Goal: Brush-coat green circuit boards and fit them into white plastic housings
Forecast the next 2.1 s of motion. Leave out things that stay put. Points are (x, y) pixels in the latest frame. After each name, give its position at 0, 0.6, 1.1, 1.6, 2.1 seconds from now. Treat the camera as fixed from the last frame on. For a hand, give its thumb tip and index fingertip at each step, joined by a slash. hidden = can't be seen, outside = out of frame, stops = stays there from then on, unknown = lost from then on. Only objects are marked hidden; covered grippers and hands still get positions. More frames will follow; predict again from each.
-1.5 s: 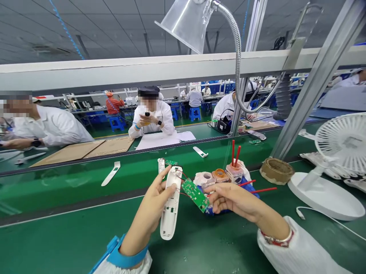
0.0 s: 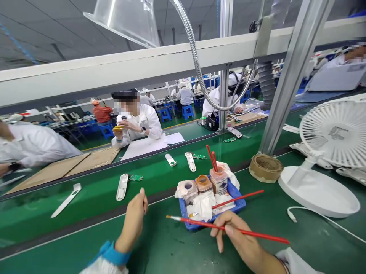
red-handled brush: (226, 228) (211, 182) (218, 183) (203, 171) (208, 174)
left hand: (148, 189)/(151, 201) (141, 216)/(146, 213) (144, 216)/(149, 217) (146, 223)/(151, 217) (147, 225)/(152, 219)
right hand: (226, 227)/(219, 232) (198, 178)/(207, 192) (196, 179)/(204, 190) (188, 171)/(197, 181) (190, 174)/(201, 187)

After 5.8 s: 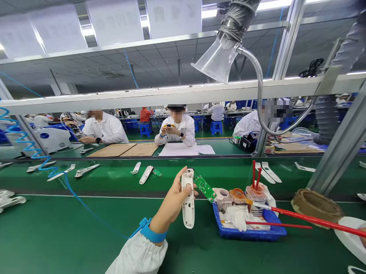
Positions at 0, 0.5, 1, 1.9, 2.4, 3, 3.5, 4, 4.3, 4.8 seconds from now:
red-handled brush: hidden hidden hidden (291, 205) (251, 215) (247, 211) stops
white plastic housing: (188, 199) (188, 200) (193, 206) (183, 201) (184, 197) (196, 207) (198, 204) (199, 191) stops
green circuit board: (205, 189) (206, 190) (210, 195) (201, 187) (199, 184) (216, 203) (221, 207) (211, 204) (215, 208) (212, 207)
left hand: (192, 184)/(185, 168) (194, 187)/(195, 187) (197, 190)/(198, 189) (188, 184)/(188, 182) (185, 184)/(187, 180) (203, 194)/(205, 193) (200, 193)/(197, 174) (196, 198)/(206, 190) stops

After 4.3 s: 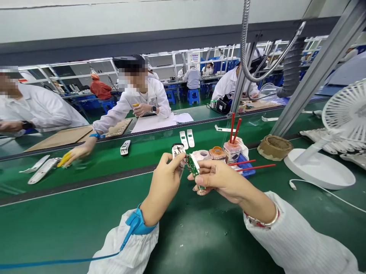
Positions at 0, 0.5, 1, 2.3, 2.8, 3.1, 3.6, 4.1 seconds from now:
white plastic housing: (178, 158) (178, 159) (180, 162) (183, 176) (182, 177) (182, 177) (186, 175) (185, 179)
green circuit board: (194, 170) (192, 170) (190, 179) (194, 176) (190, 181) stops
left hand: (176, 164)/(185, 155) (176, 166)/(186, 156) (176, 170)/(188, 164) (185, 169)/(193, 163) (181, 171)/(193, 173) (180, 170)/(193, 171) (182, 173)/(197, 173) (182, 174)/(195, 177)
right hand: (194, 180)/(186, 171) (185, 189)/(185, 165) (181, 198)/(184, 175) (187, 185)/(190, 157) (190, 186)/(189, 159) (192, 182)/(188, 162) (193, 185)/(191, 168) (192, 185)/(191, 166)

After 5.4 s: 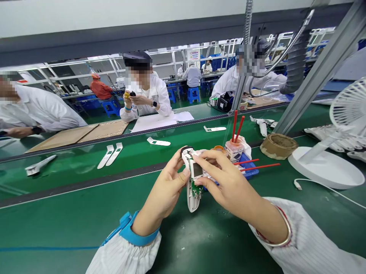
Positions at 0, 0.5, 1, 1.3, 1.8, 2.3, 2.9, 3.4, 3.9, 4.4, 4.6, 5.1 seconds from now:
red-handled brush: (234, 164) (234, 164) (234, 164) (234, 164) (234, 164) (234, 164) (234, 164) (234, 164) (226, 158) (243, 167) (239, 171) (298, 158)
white plastic housing: (192, 180) (192, 184) (191, 181) (189, 178) (188, 181) (190, 183) (193, 182) (189, 186) (175, 139) (164, 139) stops
green circuit board: (196, 177) (194, 179) (189, 174) (189, 173) (185, 172) (186, 172) (189, 172) (186, 173) (180, 129) hidden hidden hidden
white plastic housing: hidden hidden hidden hidden hidden hidden hidden hidden (213, 134) (206, 137) (200, 131) (175, 154)
green circuit board: hidden hidden hidden hidden hidden hidden hidden hidden (219, 134) (219, 134) (211, 130) (200, 136)
left hand: (191, 167)/(189, 147) (198, 171)/(187, 153) (194, 168)/(182, 149) (192, 167)/(178, 148) (191, 164)/(178, 149) (191, 163)/(182, 150) (193, 167)/(185, 152) (189, 163)/(186, 152) (186, 127)/(184, 126) (206, 134)/(204, 134) (203, 131)/(202, 132) (179, 152)/(179, 146)
right hand: (201, 176)/(192, 158) (203, 173)/(189, 157) (193, 177)/(197, 159) (188, 192)/(183, 174) (197, 191)/(191, 196) (199, 179)/(202, 176) (188, 175)/(185, 178) (194, 186)/(190, 175) (237, 161)/(234, 161) (235, 183)/(228, 185) (233, 191)/(226, 188) (278, 161)/(271, 162)

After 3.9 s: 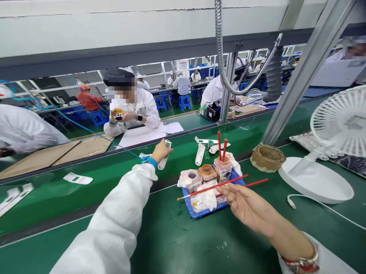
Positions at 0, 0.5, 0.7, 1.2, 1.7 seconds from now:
red-handled brush: (213, 187) (230, 207) (224, 215) (288, 220) (276, 238)
white plastic housing: (164, 155) (153, 155) stops
white plastic housing: (200, 155) (194, 154) (186, 150) (144, 202) (137, 238)
green circuit board: (207, 155) (207, 155) (196, 150) (165, 190) (146, 263)
left hand: (172, 144)/(170, 142) (195, 148)/(194, 148) (191, 147)/(191, 147) (159, 184)/(159, 175) (160, 212)/(160, 206)
right hand: (225, 186)/(222, 185) (224, 218)/(216, 222) (223, 230)/(214, 228) (266, 205)/(258, 209) (247, 210)/(237, 214)

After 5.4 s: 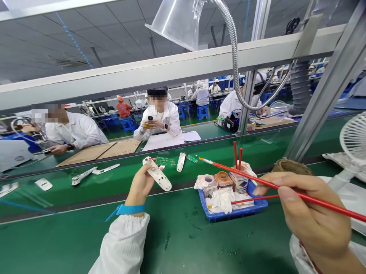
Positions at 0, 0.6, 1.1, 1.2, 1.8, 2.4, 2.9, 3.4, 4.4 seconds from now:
red-handled brush: (280, 189) (270, 210) (271, 213) (273, 206) (237, 175) (229, 194) (230, 194) (232, 191) (232, 191)
white plastic housing: (157, 174) (179, 205) (176, 205) (174, 207) (171, 184) (170, 177) (176, 181) (186, 193) (187, 183)
green circuit board: (166, 162) (198, 191) (197, 189) (196, 191) (184, 169) (179, 167) (188, 169) (210, 192) (206, 183)
left hand: (153, 164)/(156, 160) (180, 175)/(186, 173) (177, 175)/(182, 175) (175, 174)/(181, 173) (164, 165)/(168, 162) (162, 165)/(164, 162) (173, 167)/(174, 159) (190, 183)/(189, 163) (189, 181)/(194, 179)
right hand: (277, 193)/(275, 185) (262, 207)/(253, 207) (266, 206)/(259, 209) (265, 205)/(259, 205) (233, 166)/(236, 174) (231, 187)/(230, 191) (235, 192)/(233, 196) (213, 189)/(207, 195) (204, 198)/(200, 191)

